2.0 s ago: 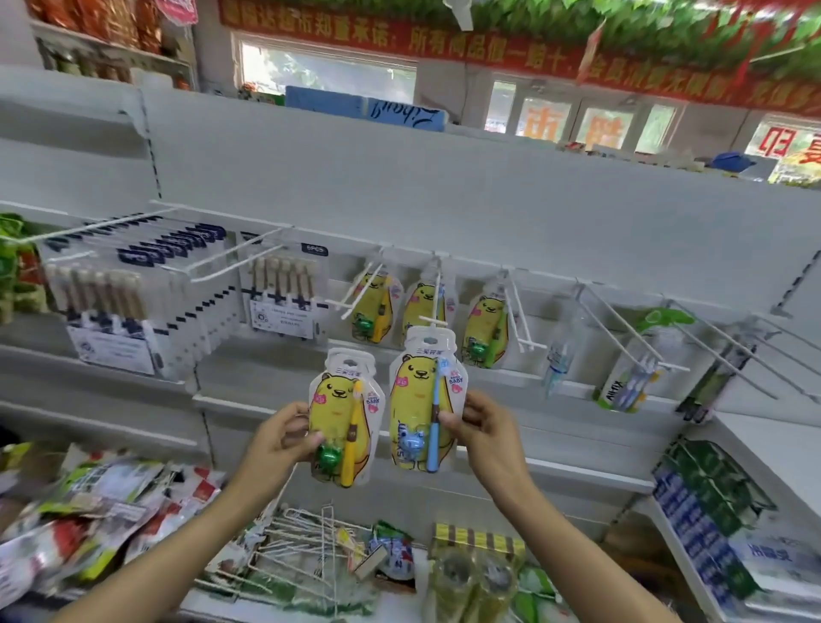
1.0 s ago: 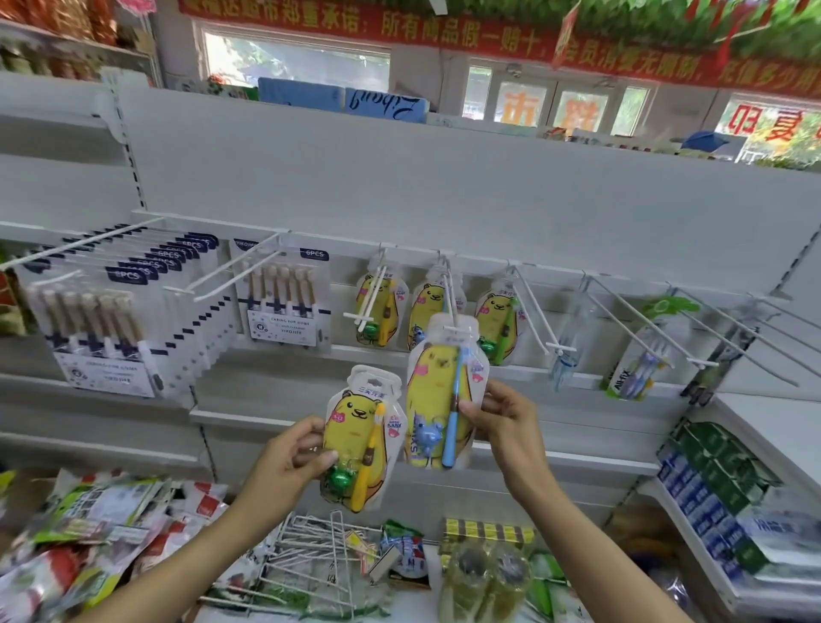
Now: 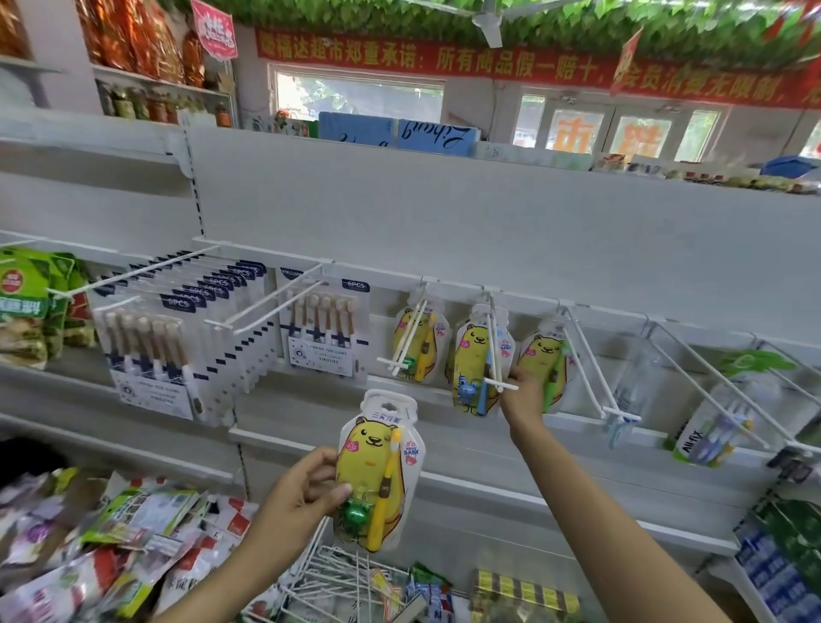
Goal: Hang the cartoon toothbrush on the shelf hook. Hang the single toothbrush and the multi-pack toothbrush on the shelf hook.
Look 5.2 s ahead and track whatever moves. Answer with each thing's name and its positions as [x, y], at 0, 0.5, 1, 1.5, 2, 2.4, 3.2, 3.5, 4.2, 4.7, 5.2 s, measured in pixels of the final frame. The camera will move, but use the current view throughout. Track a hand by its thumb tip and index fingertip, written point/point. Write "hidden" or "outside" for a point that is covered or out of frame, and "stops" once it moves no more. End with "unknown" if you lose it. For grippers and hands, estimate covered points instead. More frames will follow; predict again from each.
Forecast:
cartoon pack with yellow toothbrush: [378, 471] [387, 456] [395, 451] [388, 431] [409, 377] [417, 348] stops
left hand: [357, 485]/[354, 469] [357, 480]/[356, 462] [362, 474]/[369, 457] [358, 450]/[362, 442] [382, 397]/[387, 392] [393, 364]/[395, 367] [396, 417]/[411, 388] [466, 477]/[485, 442] outside outside outside
right hand: [492, 372]/[488, 374] [430, 467]/[420, 451] [417, 440]/[404, 435] [409, 422]/[399, 416] [425, 366]/[416, 365] [432, 338]/[423, 341] [467, 432]/[473, 407] [555, 519]/[557, 473] outside outside outside

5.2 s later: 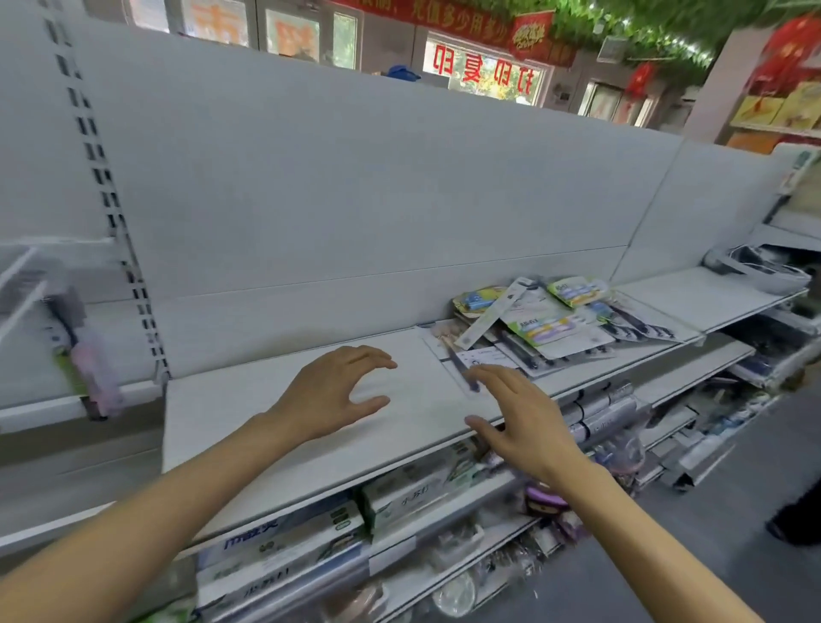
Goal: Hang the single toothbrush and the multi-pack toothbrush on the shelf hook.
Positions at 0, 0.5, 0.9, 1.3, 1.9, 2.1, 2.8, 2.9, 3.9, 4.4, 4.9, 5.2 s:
slim pink and black single toothbrush pack: [494, 313] [494, 313] [487, 300] [496, 303] [466, 303] [433, 310] [149, 439] [102, 457] [29, 458] [65, 366] [67, 349] [67, 349]
green All-fix toothbrush multi-pack: [552, 326] [552, 326] [554, 322] [552, 322] [576, 297] [541, 303] [322, 383] [300, 396] [208, 447] [163, 474] [81, 560] outside
left hand: [390, 396]/[395, 362] [501, 330]/[487, 308] [476, 324]/[474, 309] [488, 324]/[487, 311] [464, 328]/[465, 331] [435, 322]/[437, 331] [166, 476]/[155, 450] [123, 498]/[109, 471] [44, 496]/[33, 476] [62, 402]/[65, 382] [55, 418]/[29, 390] outside/[11, 601]
right hand: [467, 416]/[470, 375] [561, 332]/[575, 321] [560, 328]/[594, 316] [573, 310]/[594, 317] [604, 287]/[622, 277] [568, 283]/[585, 267] [337, 338]/[345, 321] [312, 346]/[320, 328] [227, 391]/[236, 371] [199, 417]/[209, 387] [123, 491]/[148, 455] outside/[58, 486]

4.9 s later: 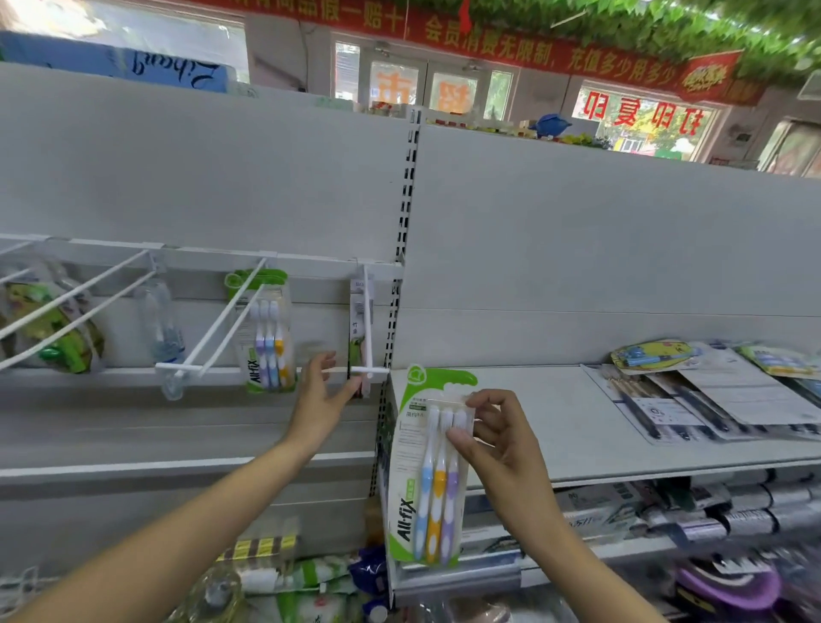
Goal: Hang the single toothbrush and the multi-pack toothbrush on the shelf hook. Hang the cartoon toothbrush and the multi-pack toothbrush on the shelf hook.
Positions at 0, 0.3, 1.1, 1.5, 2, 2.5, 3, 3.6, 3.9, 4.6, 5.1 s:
green All-fix toothbrush multi-pack: [430, 468] [364, 480] [220, 477] [181, 444] [217, 431] [253, 372] [264, 349] [264, 341] stops
left hand: [358, 379]/[343, 357] [328, 482]/[346, 489] [206, 536]/[217, 498] [165, 504]/[173, 470] [185, 494]/[198, 462] [227, 418]/[236, 397] [241, 390]/[253, 385] [238, 418]/[249, 394] [340, 444]/[353, 413] [658, 452]/[655, 413] [687, 374]/[670, 351]
right hand: [453, 431]/[467, 412] [376, 448]/[400, 420] [217, 441]/[216, 424] [179, 412]/[173, 410] [229, 402]/[216, 399] [260, 360]/[252, 351] [272, 335]/[267, 344] [339, 390]/[338, 370] [430, 434]/[423, 399] [721, 466]/[704, 425] [772, 400]/[776, 378]

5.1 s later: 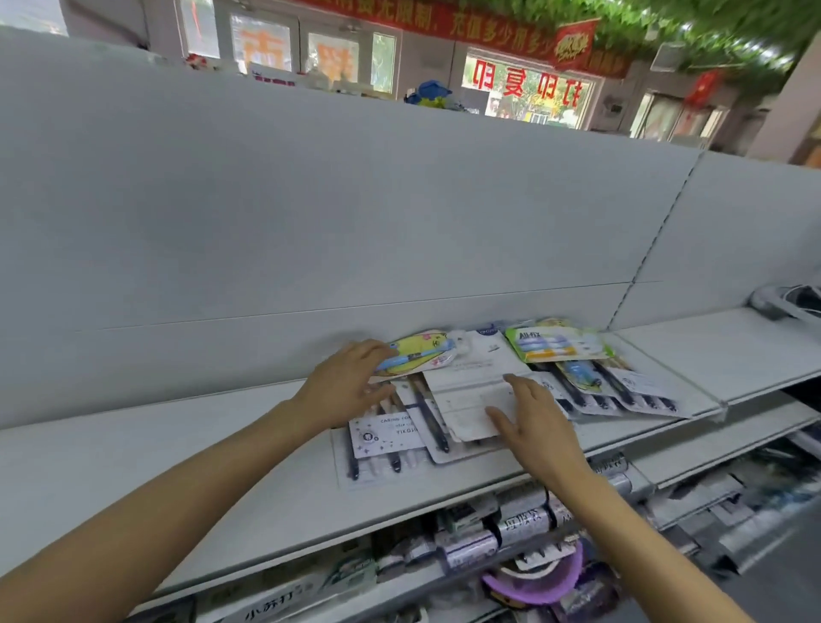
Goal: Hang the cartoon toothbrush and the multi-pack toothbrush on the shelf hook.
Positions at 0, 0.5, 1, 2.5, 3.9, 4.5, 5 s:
cartoon pack with blue toothbrush: [417, 351] [414, 357] [356, 351] hidden hidden hidden hidden
white six-piece toothbrush pack: [481, 388] [485, 384] [473, 372] outside hidden hidden hidden
left hand: [397, 386]/[395, 353] [417, 376]/[394, 335] [362, 366]/[349, 343] unknown
right hand: [491, 406]/[507, 374] [510, 388]/[515, 388] [503, 386]/[507, 361] outside unknown

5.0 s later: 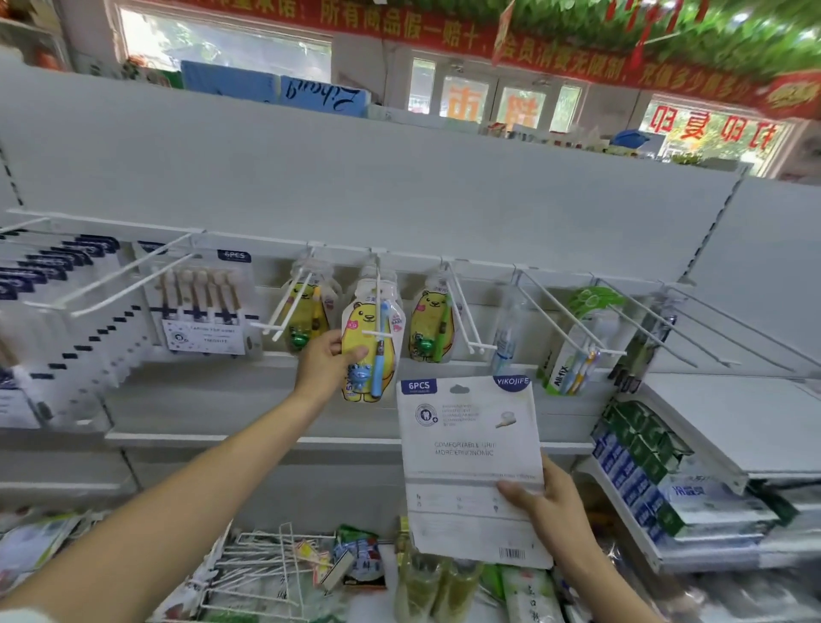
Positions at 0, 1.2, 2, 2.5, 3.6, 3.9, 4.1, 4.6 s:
cartoon pack with blue toothbrush: [371, 342] [369, 322] stops
white six-piece toothbrush pack: [473, 469] [394, 455] [268, 467] [119, 429] [175, 328] [191, 309] [198, 307] [196, 302]
left hand: [366, 351]/[362, 340] [365, 489]/[354, 454] [286, 563]/[273, 473] [60, 493]/[65, 455] [139, 365]/[135, 365] [159, 340]/[156, 349] [166, 342]/[163, 349] [191, 392]/[190, 377]
right hand: [500, 484]/[502, 462] [429, 463]/[456, 421] [288, 454]/[279, 459] [163, 416]/[153, 400] [202, 312]/[196, 298] [217, 298]/[209, 291] [219, 296]/[215, 292] [257, 352]/[273, 340]

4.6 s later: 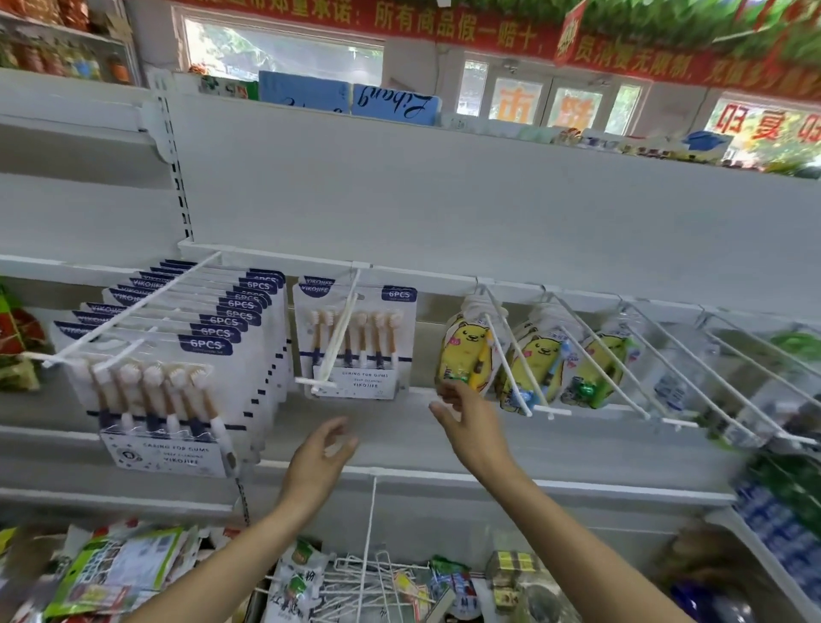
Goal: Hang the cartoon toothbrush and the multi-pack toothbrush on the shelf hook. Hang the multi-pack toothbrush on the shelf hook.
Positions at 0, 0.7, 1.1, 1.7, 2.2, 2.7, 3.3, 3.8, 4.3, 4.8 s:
left hand: [357, 442]/[348, 421] [716, 572]/[715, 522] outside outside outside outside outside outside outside outside
right hand: [432, 403]/[440, 386] [811, 604]/[794, 539] outside outside outside outside outside outside outside outside

